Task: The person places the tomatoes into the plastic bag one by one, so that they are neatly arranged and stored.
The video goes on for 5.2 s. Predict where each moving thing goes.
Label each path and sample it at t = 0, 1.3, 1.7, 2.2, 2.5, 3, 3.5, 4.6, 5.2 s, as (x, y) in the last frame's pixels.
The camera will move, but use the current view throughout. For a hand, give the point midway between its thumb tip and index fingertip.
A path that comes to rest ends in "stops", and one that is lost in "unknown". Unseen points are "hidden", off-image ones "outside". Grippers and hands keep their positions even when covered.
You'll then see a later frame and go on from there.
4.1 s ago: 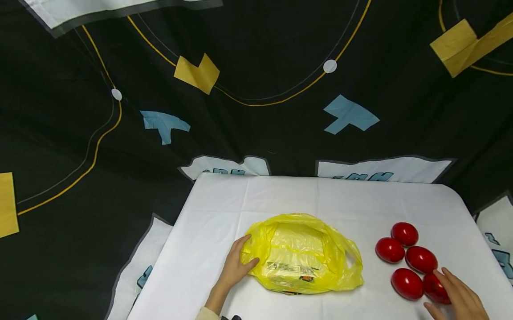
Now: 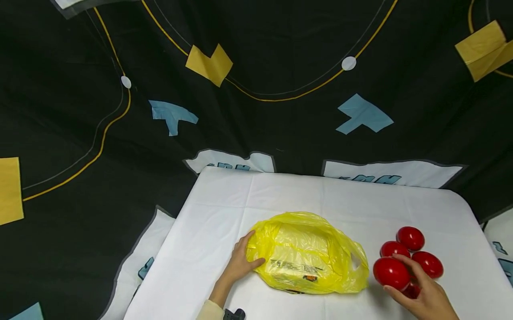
red tomato: (391, 273) (321, 262) (308, 261) (298, 261) (292, 261) (283, 263) (277, 263) stops
right hand: (380, 270) (310, 259) (297, 258) (288, 258) (282, 258) (274, 260) (268, 259) (267, 260) (277, 262)

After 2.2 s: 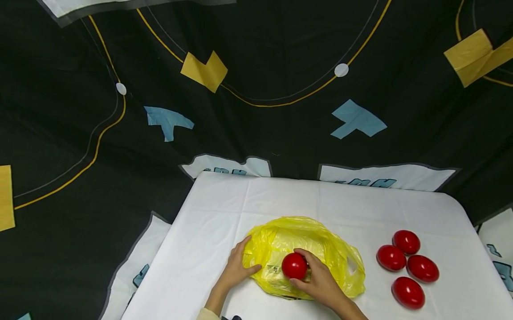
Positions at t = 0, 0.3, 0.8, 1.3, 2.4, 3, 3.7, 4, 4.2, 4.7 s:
red tomato: (294, 266) (288, 266) (280, 268) (273, 268) stops
right hand: (284, 263) (278, 263) (271, 265) (265, 264) (264, 265) (273, 267) (316, 274) (352, 269) (369, 270) (393, 278)

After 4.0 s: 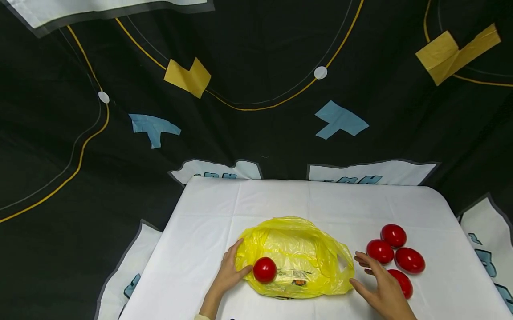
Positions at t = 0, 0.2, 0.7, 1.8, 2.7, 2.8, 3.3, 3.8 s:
right hand: (342, 265) (358, 265) (382, 272) (384, 280) (384, 281) (384, 281) (384, 281) (379, 276)

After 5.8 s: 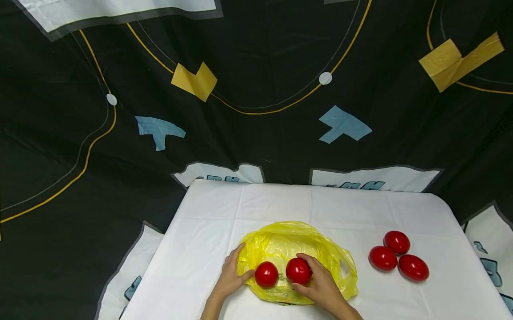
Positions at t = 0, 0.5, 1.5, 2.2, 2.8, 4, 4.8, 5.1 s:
red tomato: (298, 271) (287, 279) (286, 284) stops
right hand: (287, 267) (275, 275) (274, 282) (274, 281) (275, 280) (319, 276) (373, 277) (403, 271)

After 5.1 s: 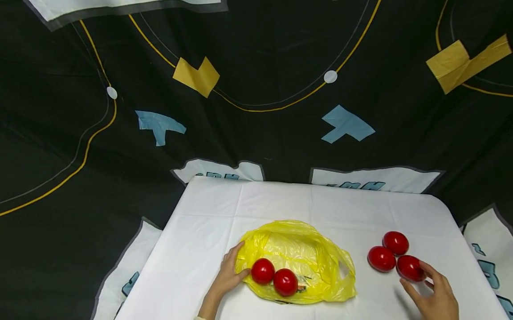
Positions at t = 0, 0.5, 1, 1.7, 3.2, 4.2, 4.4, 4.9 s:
red tomato: (411, 268) (411, 268) (411, 268) (412, 268) (417, 275) (379, 270) (368, 269) (340, 274)
right hand: (402, 271) (410, 269) (405, 268) (406, 266) (410, 273) (370, 267) (358, 267) (331, 271)

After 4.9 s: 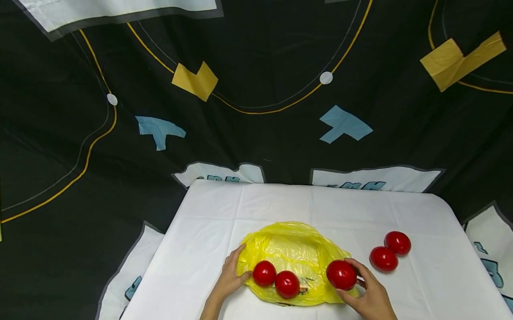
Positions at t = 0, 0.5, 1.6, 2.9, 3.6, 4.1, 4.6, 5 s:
red tomato: (341, 275) (325, 280) (313, 289) stops
right hand: (333, 272) (316, 278) (304, 288) (302, 289) (307, 287) (332, 277) (359, 267) (382, 263)

